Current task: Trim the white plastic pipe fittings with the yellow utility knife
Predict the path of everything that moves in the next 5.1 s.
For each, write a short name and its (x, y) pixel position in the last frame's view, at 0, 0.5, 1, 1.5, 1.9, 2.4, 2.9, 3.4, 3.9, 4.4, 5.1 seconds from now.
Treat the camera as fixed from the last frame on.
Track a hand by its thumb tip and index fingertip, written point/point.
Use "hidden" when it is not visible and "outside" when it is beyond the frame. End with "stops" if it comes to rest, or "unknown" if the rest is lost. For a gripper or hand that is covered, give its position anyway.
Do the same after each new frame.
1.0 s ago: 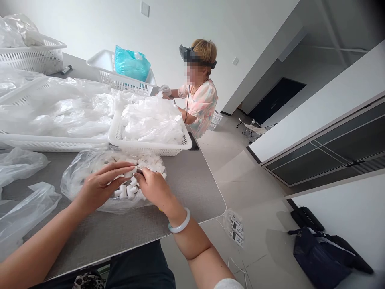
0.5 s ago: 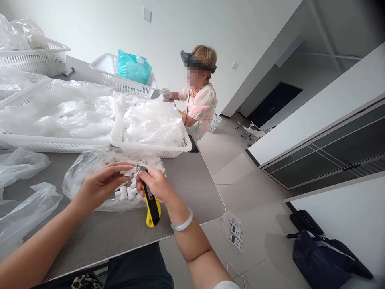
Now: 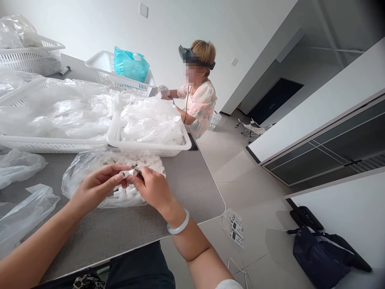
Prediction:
yellow and black utility knife: (141, 177) (140, 175) (153, 182) (150, 179) (147, 177) (143, 174) (143, 175) (143, 177) (142, 178) (149, 195) (139, 173)
right hand: (127, 179)/(138, 182) (125, 180)/(138, 183) (124, 181)/(135, 184) (131, 179)/(133, 180) (131, 179)/(131, 181) (137, 176)/(139, 182) (130, 180)/(136, 186) (127, 181)/(134, 185) (125, 180)/(135, 183) (132, 171)/(139, 175) (135, 174)/(135, 182)

